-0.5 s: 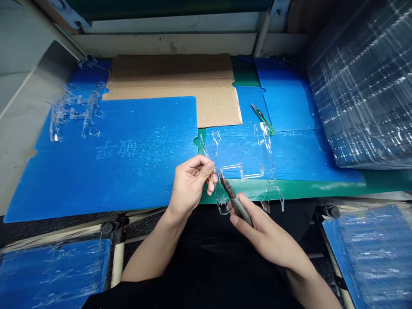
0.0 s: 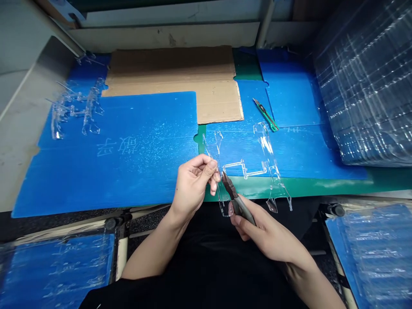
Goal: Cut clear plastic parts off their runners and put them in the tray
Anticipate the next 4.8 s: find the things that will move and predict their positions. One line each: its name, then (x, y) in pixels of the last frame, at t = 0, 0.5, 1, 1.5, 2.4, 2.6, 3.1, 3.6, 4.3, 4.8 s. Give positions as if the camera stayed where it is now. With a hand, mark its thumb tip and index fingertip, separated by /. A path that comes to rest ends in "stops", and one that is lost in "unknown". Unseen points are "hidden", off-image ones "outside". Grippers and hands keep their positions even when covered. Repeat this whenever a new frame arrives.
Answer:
grey-handled cutting pliers: (236, 197) (251, 190) (286, 223) (279, 215) (255, 204) (258, 206) (267, 209) (285, 194) (328, 208) (314, 201)
clear plastic forked part: (218, 172) (223, 157) (227, 155) stops
clear plastic forked part: (271, 165) (270, 164) (281, 168) (285, 128) (243, 176) (244, 177) (253, 181) (264, 172) (257, 165) (255, 160)
clear zigzag plastic runner: (245, 169) (253, 162) (261, 162) (310, 116) (269, 180) (269, 181) (282, 185) (291, 171) (274, 157) hidden
left hand: (218, 160)/(215, 172) (235, 147)/(223, 159) (266, 159)/(276, 159) (273, 148)/(268, 142) (247, 181)/(237, 188) (248, 183)/(238, 189) (263, 186)/(249, 194) (279, 174)/(262, 181) (271, 153)/(269, 147) unknown
right hand: (231, 217)/(229, 220) (241, 205)/(242, 207) (274, 244)/(270, 242) (266, 227)/(259, 228) (248, 221)/(247, 222) (250, 224)/(247, 224) (259, 231)/(259, 232) (271, 212)/(270, 212) (303, 218)/(295, 215) (292, 210)/(286, 207)

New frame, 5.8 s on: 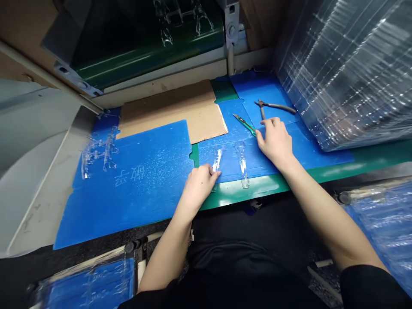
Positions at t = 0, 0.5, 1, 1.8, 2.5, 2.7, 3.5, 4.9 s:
green utility knife: (245, 124) (245, 124) (238, 119) (271, 173) (267, 200) (266, 200) (274, 188) (252, 205)
clear plastic forked part: (216, 165) (224, 169) (210, 159) stops
clear plastic forked part: (243, 164) (243, 164) (243, 166) (229, 177) (217, 181) (217, 181) (235, 192) (239, 203)
left hand: (220, 171)/(213, 177) (229, 178)/(218, 185) (241, 158)/(229, 160) (231, 181)/(239, 179) (234, 189)/(237, 187) (235, 190)/(238, 188) (237, 192)/(246, 196) (235, 196)/(244, 208)
right hand: (259, 130)/(262, 123) (260, 132)/(263, 129) (239, 118)/(242, 114) (268, 171)/(260, 170) (270, 203)/(256, 188) (268, 204)/(255, 190) (274, 192)/(262, 175) (257, 209)/(249, 182)

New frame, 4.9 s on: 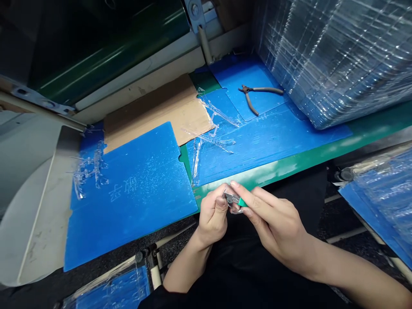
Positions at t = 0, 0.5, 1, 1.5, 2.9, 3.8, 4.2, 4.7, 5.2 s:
green utility knife: (243, 203) (241, 199) (240, 198) (252, 184) (274, 194) (276, 194) (292, 186) (283, 195) (289, 200)
clear plastic forked part: (230, 202) (230, 199) (230, 196) (237, 205) (247, 220) (201, 197) (226, 174) (249, 193) (228, 183)
left hand: (221, 197)/(236, 207) (221, 194)/(234, 205) (218, 192)/(231, 203) (229, 206)/(245, 215) (235, 211)/(249, 227) (154, 187)/(173, 205) (208, 202)/(180, 178) (243, 199)/(251, 196) (194, 196)/(205, 160)
right hand: (246, 207)/(231, 181) (244, 205)/(232, 179) (242, 204)/(231, 178) (251, 188)/(242, 163) (241, 209)/(245, 205) (250, 202)/(249, 188) (259, 182)/(260, 180) (249, 201)/(252, 197) (274, 187)/(272, 193)

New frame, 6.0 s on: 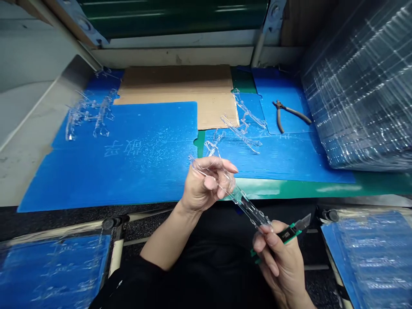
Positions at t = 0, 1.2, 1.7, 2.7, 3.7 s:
green utility knife: (283, 236) (307, 234) (329, 218) (280, 220) (299, 203)
clear plastic forked part: (235, 193) (238, 187) (263, 168) (227, 182) (240, 209)
left hand: (217, 179)/(236, 174) (211, 171)/(224, 164) (236, 183)/(219, 136) (255, 205)/(245, 195) (279, 252)/(257, 231)
right hand: (266, 229)/(262, 228) (277, 224)/(267, 222) (298, 198)/(297, 195) (277, 224)/(270, 204) (288, 199)/(282, 187)

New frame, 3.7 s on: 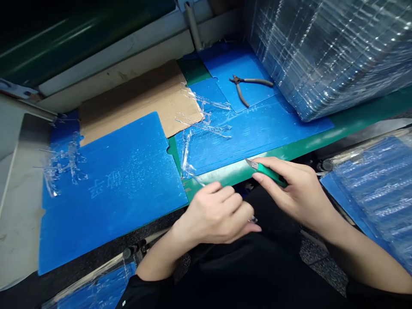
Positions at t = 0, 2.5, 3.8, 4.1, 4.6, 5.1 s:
green utility knife: (267, 173) hidden (229, 189) (231, 187) (234, 173) (225, 200)
clear plastic forked part: (186, 152) (188, 146) (171, 185) (174, 185) (201, 197) (213, 205)
left hand: (262, 225)/(240, 213) (190, 142)/(179, 144) (197, 191)/(195, 189) (200, 189)/(198, 188) (196, 204)/(214, 202) (201, 204)/(220, 211)

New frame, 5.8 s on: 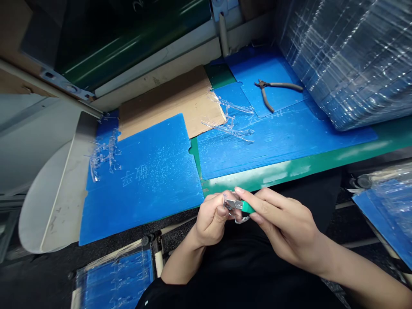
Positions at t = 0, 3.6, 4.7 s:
grey-handled cutting pliers: (271, 89) (271, 89) (351, 137)
green utility knife: (247, 207) (135, 149) hidden
left hand: (224, 209)/(239, 219) (163, 190)/(182, 179) unknown
right hand: (255, 214)/(237, 191) (234, 97)/(233, 91) (310, 147)/(309, 152)

